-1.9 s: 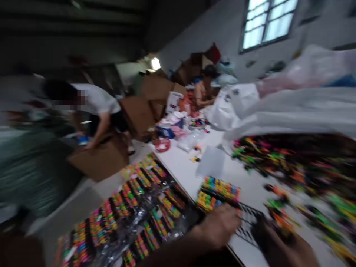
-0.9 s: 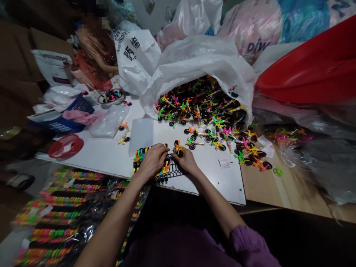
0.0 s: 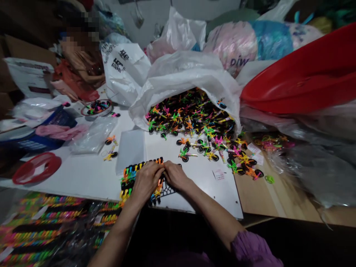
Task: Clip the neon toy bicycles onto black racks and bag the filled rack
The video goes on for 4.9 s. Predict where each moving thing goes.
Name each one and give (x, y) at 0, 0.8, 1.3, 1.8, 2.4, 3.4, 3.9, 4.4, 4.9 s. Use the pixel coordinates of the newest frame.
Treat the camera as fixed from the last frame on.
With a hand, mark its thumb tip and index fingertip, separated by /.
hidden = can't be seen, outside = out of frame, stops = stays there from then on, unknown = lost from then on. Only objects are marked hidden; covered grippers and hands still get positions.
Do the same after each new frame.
black plastic rack with toy bicycles: (150, 180) (151, 174) (156, 176) (157, 174) (151, 173) (155, 178) (153, 182) (149, 181) (149, 180)
green toy bicycle: (184, 154) (176, 163) (169, 184) (167, 182) (163, 175) (160, 183) hidden hidden hidden
green toy bicycle: (202, 147) (202, 147) (202, 147) (202, 147) (202, 147) hidden hidden hidden (179, 165)
left hand: (164, 167)/(165, 168) (163, 163)/(163, 164) (162, 165)/(160, 164) (167, 194)/(165, 192) (163, 187)/(165, 182) (165, 191)/(159, 196) (163, 192)/(159, 197) (156, 195)/(161, 192) (156, 181)/(157, 175)
right hand: (164, 170)/(162, 169) (177, 175)/(176, 172) (166, 190)/(165, 189) unknown

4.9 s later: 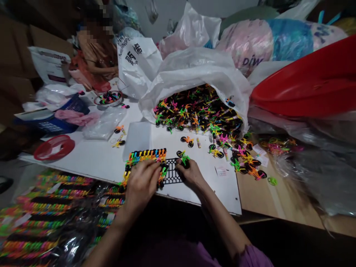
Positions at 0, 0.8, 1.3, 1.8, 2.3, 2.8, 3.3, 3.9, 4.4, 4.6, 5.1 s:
green toy bicycle: (183, 157) (175, 150) (173, 154) (169, 152) (172, 157) hidden hidden hidden hidden hidden hidden
orange toy bicycle: (187, 141) (187, 141) (187, 141) (187, 141) (189, 138) (204, 155) (219, 163) (201, 178) (197, 173) (196, 179) (197, 186)
small metal hair clip: (199, 142) (199, 142) (199, 142) (199, 142) (199, 142) (199, 142) (201, 149) (193, 175) (190, 174) hidden hidden
left hand: (161, 168)/(162, 163) (166, 157)/(168, 158) (169, 159)/(169, 155) (171, 157)/(172, 155) (172, 166)/(174, 165) (191, 143)/(194, 140) (203, 152)/(203, 150) (200, 178)/(197, 178) (192, 175)/(194, 176) (194, 179)/(192, 178) (193, 184)/(192, 182)
right hand: (179, 163)/(177, 161) (177, 157)/(178, 156) (172, 161)/(170, 158) (171, 160)/(169, 159) (189, 144)/(188, 142) (201, 158)/(198, 154) (211, 161)/(209, 160) (201, 176)/(201, 176) (200, 176)/(200, 178) (197, 178)/(198, 183) (197, 184)/(199, 187)

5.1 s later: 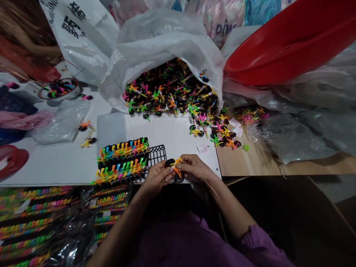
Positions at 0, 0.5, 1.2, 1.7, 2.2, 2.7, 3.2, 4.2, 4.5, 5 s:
orange toy bicycle: (175, 168) (173, 168) (171, 151) (153, 166) (145, 164) hidden hidden hidden hidden hidden
yellow toy bicycle: (196, 131) (196, 131) (196, 131) (196, 131) (196, 131) hidden hidden (165, 131) (165, 136) (160, 144)
left hand: (171, 167)/(172, 165) (173, 170)/(170, 170) (167, 153)/(166, 151) (142, 174)/(144, 162) (149, 172)/(153, 166) unknown
right hand: (175, 166)/(178, 168) (174, 167)/(179, 169) (174, 163)/(175, 163) (153, 170)/(151, 168) (154, 170)/(149, 169) unknown

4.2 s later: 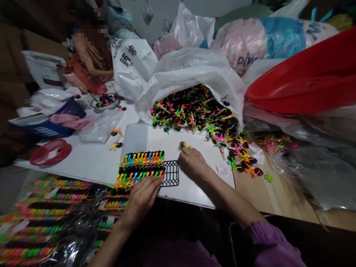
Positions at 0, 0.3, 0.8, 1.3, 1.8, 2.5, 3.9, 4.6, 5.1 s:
yellow toy bicycle: (185, 146) (184, 151) (178, 159) (169, 157) (170, 155) hidden hidden hidden hidden
yellow and green toy bicycle: hidden hidden hidden hidden hidden (194, 148) (193, 151) (169, 176) (167, 174)
pink toy bicycle: hidden hidden hidden hidden hidden (203, 143) (180, 150) (180, 150) (178, 147)
left hand: (159, 185)/(163, 179) (159, 188)/(164, 181) (163, 161)/(167, 160) (169, 163)/(169, 157) (170, 163)/(171, 162) (170, 161)/(169, 162) (163, 181)/(168, 178) (169, 184)/(171, 176) (168, 185)/(171, 182)
right hand: (186, 157)/(184, 158) (189, 160)/(190, 158) (170, 163)/(172, 163) (172, 164)/(169, 162) (190, 151)/(187, 147) (201, 154)/(197, 151) (195, 151)/(195, 150) (173, 181)/(168, 180) (180, 154)/(177, 154)

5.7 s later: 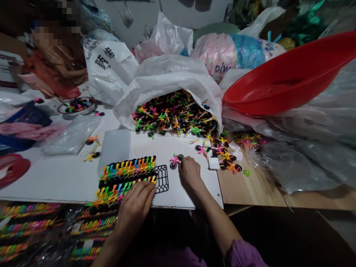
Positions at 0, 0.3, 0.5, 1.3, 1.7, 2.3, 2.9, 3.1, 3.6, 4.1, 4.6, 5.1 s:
black plastic rack with toy bicycles: (131, 182) (133, 181) (132, 179) (131, 179) (132, 178) (132, 175) (130, 178) (128, 177) (131, 182) (143, 186) (143, 184) (137, 183)
pink toy bicycle: (176, 161) (170, 164) (170, 158) (156, 160) (156, 160) hidden hidden hidden hidden hidden hidden hidden
pink toy bicycle: (201, 151) (201, 151) (201, 151) (201, 151) (201, 147) (170, 160) (159, 182) (155, 175) (157, 185) (164, 186) stops
left hand: (152, 190)/(155, 184) (155, 167)/(157, 165) (154, 167)/(159, 164) (157, 169)/(159, 168) (158, 168)/(159, 167) (156, 160)/(156, 162) (156, 185)/(157, 178) (158, 185)/(160, 180) (158, 194)/(162, 192) (138, 176)/(140, 171) (137, 175)/(137, 173) unknown
right hand: (181, 164)/(182, 164) (168, 170)/(171, 169) (160, 167)/(161, 167) (173, 160)/(170, 158) (205, 142)/(204, 144) (172, 171)/(170, 169) (164, 185)/(159, 185) (160, 183)/(157, 184) (162, 193)/(161, 195) (175, 193)/(175, 194) (171, 187)/(165, 182) (204, 129)/(201, 126)

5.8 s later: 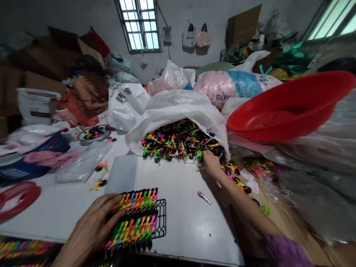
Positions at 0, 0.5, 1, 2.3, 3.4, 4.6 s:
black plastic rack with toy bicycles: (133, 219) (127, 220) (129, 219) (128, 212) (123, 216) (125, 217)
green toy bicycle: (200, 156) (171, 190) (171, 192) (156, 191) stops
orange and blue toy bicycle: hidden hidden hidden (179, 153) (157, 219) (156, 219)
left hand: (126, 208)/(126, 197) (156, 202)/(157, 202) (160, 202)/(161, 197) (160, 200)/(161, 199) (152, 231)/(155, 219) (150, 240)/(157, 232)
right hand: (206, 159)/(203, 155) (180, 188)/(179, 189) (163, 202)/(162, 201) (182, 162)/(179, 158) (161, 226)/(157, 223) (193, 190)/(191, 189)

